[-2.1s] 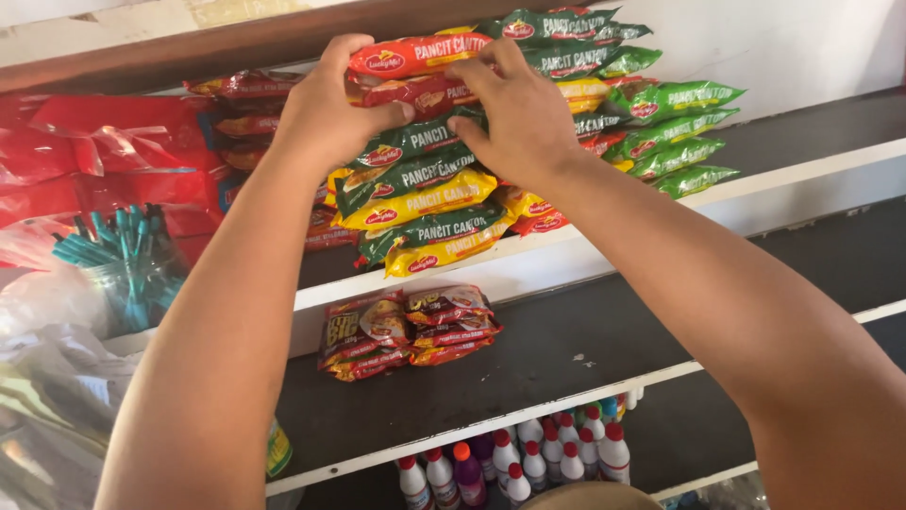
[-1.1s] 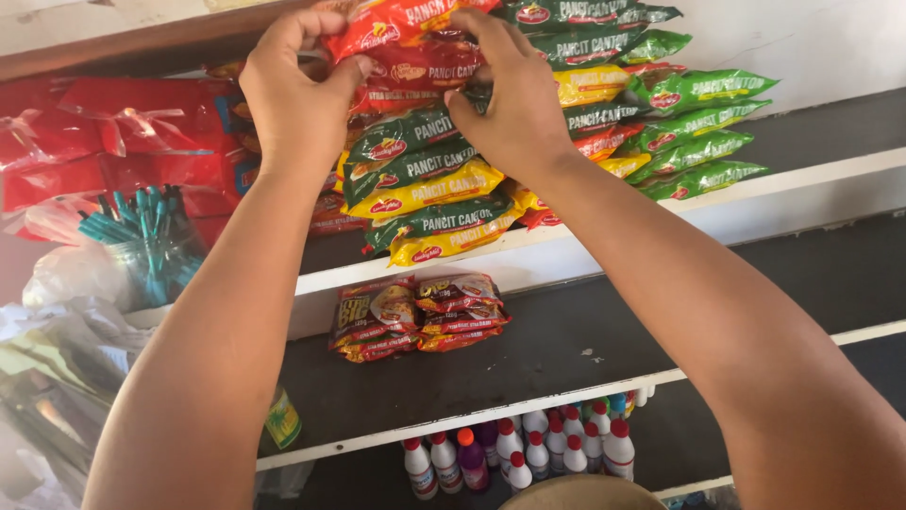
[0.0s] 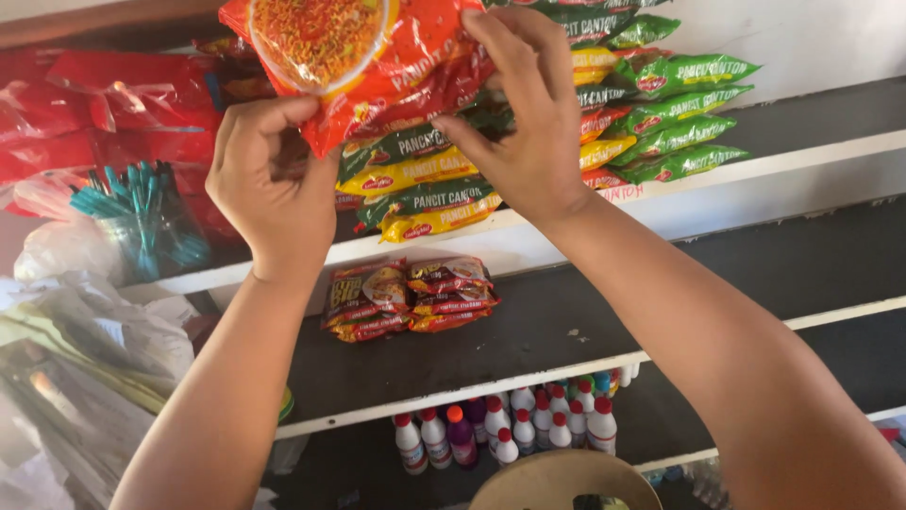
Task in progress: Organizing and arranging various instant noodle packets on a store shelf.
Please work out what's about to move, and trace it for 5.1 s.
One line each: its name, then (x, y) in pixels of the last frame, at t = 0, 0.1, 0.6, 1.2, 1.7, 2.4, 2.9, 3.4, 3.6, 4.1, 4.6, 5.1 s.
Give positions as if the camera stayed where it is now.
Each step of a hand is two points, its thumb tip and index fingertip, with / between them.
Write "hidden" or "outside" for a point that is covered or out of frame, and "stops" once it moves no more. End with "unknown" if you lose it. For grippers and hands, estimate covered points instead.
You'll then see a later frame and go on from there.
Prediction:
orange and red noodle packets: (368, 60) (385, 92) (471, 257) (508, 331) (516, 321) (518, 323) (518, 324) (522, 322) (522, 321) (519, 372) stops
pair of dark green noodle packets: (411, 144) (411, 144) (411, 144) (411, 144) (411, 144) (411, 144) (411, 144) (411, 144) (411, 144) (411, 144) (411, 144) (373, 147)
left hand: (333, 128)/(311, 118) (349, 164)/(321, 154) (440, 339)/(423, 334) (483, 367)/(478, 356) (484, 349)/(481, 337) (495, 341)/(480, 327) (495, 353)/(486, 329) (503, 347)/(478, 320) (498, 356)/(487, 333) (405, 257)/(398, 224) (377, 174)/(289, 84) (371, 192)/(320, 106)
right hand: (440, 122)/(477, 29) (456, 158)/(499, 81) (529, 321)/(567, 295) (540, 366)/(556, 337) (545, 352)/(556, 325) (551, 327)/(561, 294) (547, 342)/(544, 316) (556, 338)/(563, 310) (565, 337)/(574, 313) (561, 255)/(568, 229) (449, 157)/(412, 72) (424, 169)/(401, 98)

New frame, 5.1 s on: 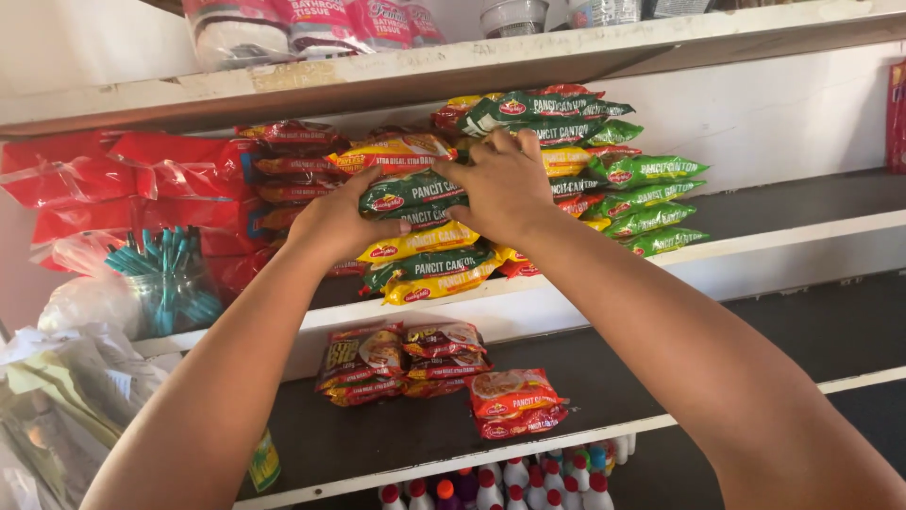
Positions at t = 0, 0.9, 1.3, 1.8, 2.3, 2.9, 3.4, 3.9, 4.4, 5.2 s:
orange and red noodle packets: (517, 402) (517, 402) (517, 402) (517, 402) (517, 402) (517, 402) (517, 402) (517, 402) (517, 402) (529, 344)
pair of dark green noodle packets: (411, 200) (397, 199) (400, 205) (395, 200) (395, 174) (408, 209) (485, 364) (463, 385) (420, 395) (457, 383)
left hand: (408, 235)/(369, 167) (372, 217)/(358, 171) (368, 173)/(367, 192) (364, 172)/(359, 172) (356, 158)/(342, 144) (411, 257)/(346, 219) (492, 416)/(443, 382) (447, 400)/(424, 378) (405, 400)/(391, 376) (446, 397)/(426, 362)
right hand: (451, 217)/(437, 164) (448, 202)/(426, 169) (445, 208)/(424, 174) (433, 209)/(416, 174) (431, 202)/(416, 163) (474, 242)/(477, 220) (542, 353)/(548, 330) (503, 390)/(502, 375) (450, 406)/(451, 385) (519, 392)/(515, 356)

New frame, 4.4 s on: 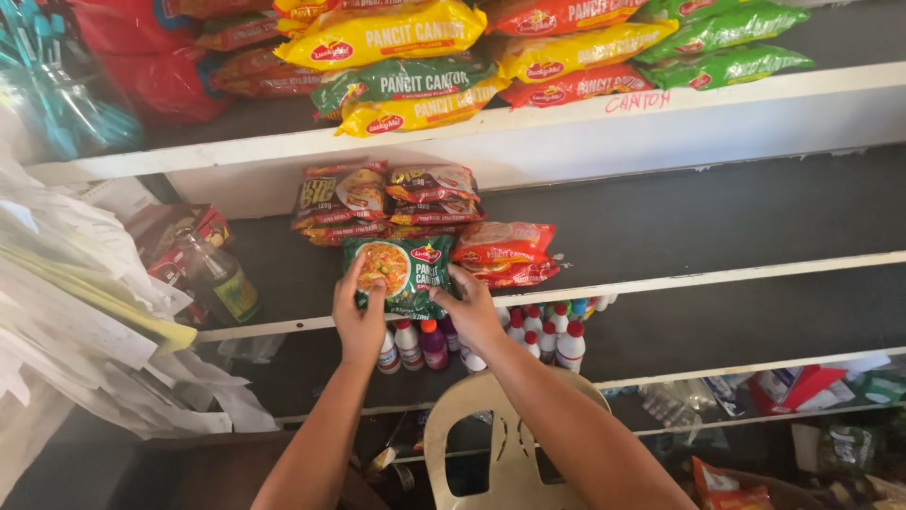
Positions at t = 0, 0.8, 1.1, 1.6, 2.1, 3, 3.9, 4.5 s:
orange and red noodle packets: (505, 252) (527, 237) (545, 230) (571, 218) (575, 206) (553, 203) (539, 257) (539, 257)
pair of dark green noodle packets: (399, 275) (445, 262) (475, 259) (497, 246) (484, 254) (493, 254) stops
left hand: (379, 282)/(364, 256) (429, 278)/(410, 239) (461, 284)/(442, 243) (479, 272)/(464, 236) (456, 270)/(447, 247) (472, 295)/(468, 248) (477, 287)/(458, 234) (471, 285)/(463, 240)
right hand: (430, 291)/(435, 267) (510, 280)/(510, 241) (549, 269)/(547, 240) (568, 257)/(559, 236) (565, 232)/(573, 208) (547, 251)/(542, 221) (535, 230)/(538, 237) (513, 271)/(521, 248)

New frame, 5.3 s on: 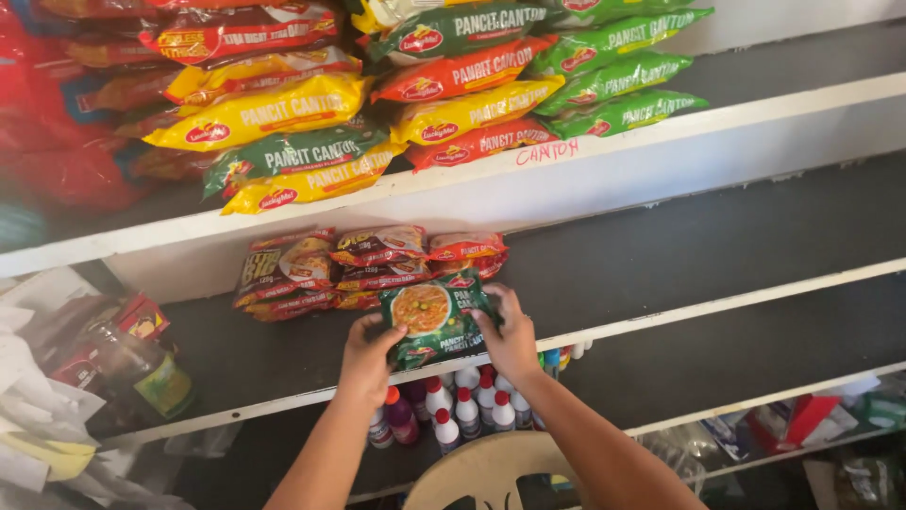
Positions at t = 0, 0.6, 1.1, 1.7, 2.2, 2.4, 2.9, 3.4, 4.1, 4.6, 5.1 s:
pair of dark green noodle packets: (436, 317) (454, 278) (458, 258) (452, 243) (439, 258) stops
yellow noodle packet: (258, 115) (258, 115) (258, 115) (258, 115) (258, 115) (258, 115) (258, 115) (258, 115) (299, 170) (343, 303) (409, 332)
left hand: (401, 328)/(384, 316) (422, 278)/(420, 271) (443, 260)/(433, 238) (449, 274)/(451, 247) (456, 308)/(452, 282) (451, 350)/(452, 331) (347, 372)/(339, 347) (251, 250)/(161, 184) (193, 184)/(197, 184) (268, 388)/(252, 381) (365, 371)/(358, 364)
right hand: (473, 311)/(485, 288) (485, 290)/(486, 267) (481, 258)/(480, 231) (474, 277)/(465, 238) (465, 308)/(463, 296) (463, 351)/(461, 343) (380, 362)/(371, 351) (337, 285)/(320, 218) (351, 193)/(323, 211) (391, 351)/(385, 321) (441, 364)/(445, 353)

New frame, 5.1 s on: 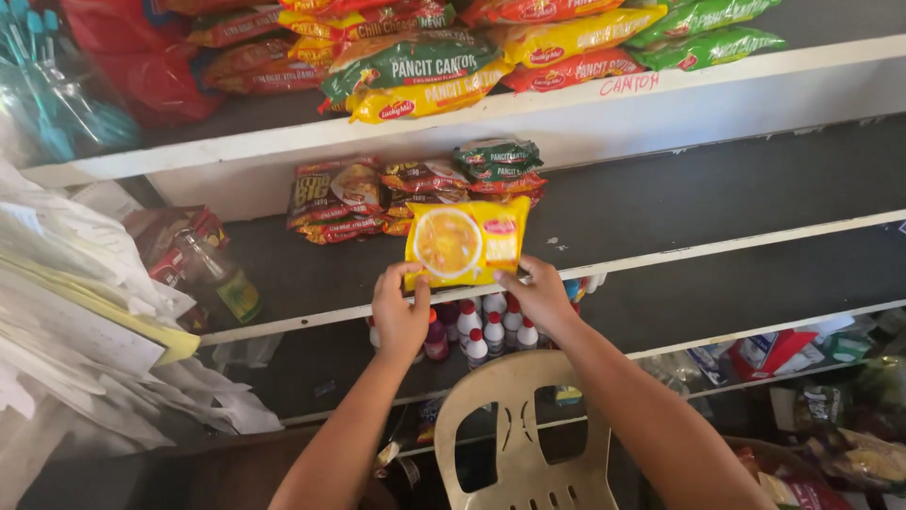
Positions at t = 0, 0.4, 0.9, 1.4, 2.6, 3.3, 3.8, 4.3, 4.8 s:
yellow noodle packet: (466, 242) (461, 244) (463, 249) (463, 253) (457, 273) stops
dark green noodle packet: (411, 65) (411, 65) (411, 65) (411, 65) (425, 62) (389, 121) (450, 244) (457, 233) (458, 238)
left hand: (423, 277)/(417, 269) (427, 276)/(433, 266) (430, 272)/(431, 260) (428, 277)/(425, 262) (382, 75)/(373, 53) (373, 191)/(369, 158) (421, 297)/(433, 283) (432, 266)/(439, 258) (420, 241)/(408, 230)
right hand: (496, 276)/(497, 267) (489, 266)/(499, 262) (490, 259)/(503, 257) (500, 261)/(511, 253) (454, 138)/(476, 54) (478, 148)/(487, 84) (487, 271)/(492, 231) (493, 249)/(494, 222) (494, 243)/(497, 223)

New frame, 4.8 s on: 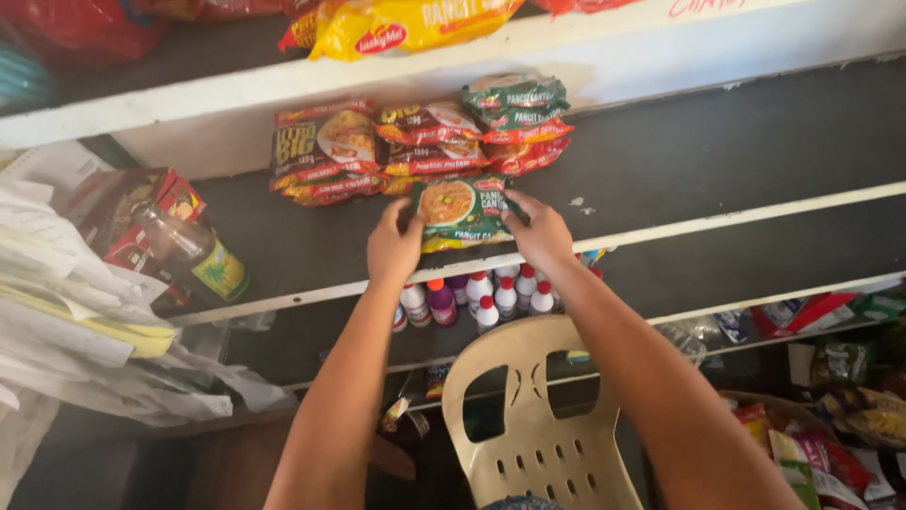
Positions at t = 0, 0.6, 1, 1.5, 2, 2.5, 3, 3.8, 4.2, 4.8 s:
yellow noodle packet: (453, 245) (453, 245) (453, 245) (453, 245) (453, 245) (453, 245) (451, 245) (450, 246) (473, 239) (537, 228)
dark green noodle packet: (464, 211) (465, 212) (463, 242) (463, 242) (463, 242) (463, 242) (456, 237) (449, 232) (480, 227) (547, 214)
yellow noodle packet: (415, 23) (415, 23) (415, 23) (415, 23) (414, 44) (455, 136) (463, 206) (447, 193) (469, 190) (537, 178)
left hand: (417, 211)/(403, 197) (411, 218)/(405, 206) (393, 215)/(395, 202) (357, 112)/outside (354, 83)/(348, 9) (376, 215)/(385, 196) (400, 255)/(413, 231) (377, 204)/(372, 193) (439, 218)/(438, 212) (508, 205)/(504, 197)
right hand: (504, 214)/(508, 189) (502, 212)/(511, 186) (535, 195)/(540, 182) (493, 140)/(537, 16) (460, 120)/(498, 4) (567, 150)/(556, 90) (509, 217)/(508, 195) (497, 197)/(503, 180) (507, 205)/(518, 167) (569, 196)/(591, 166)

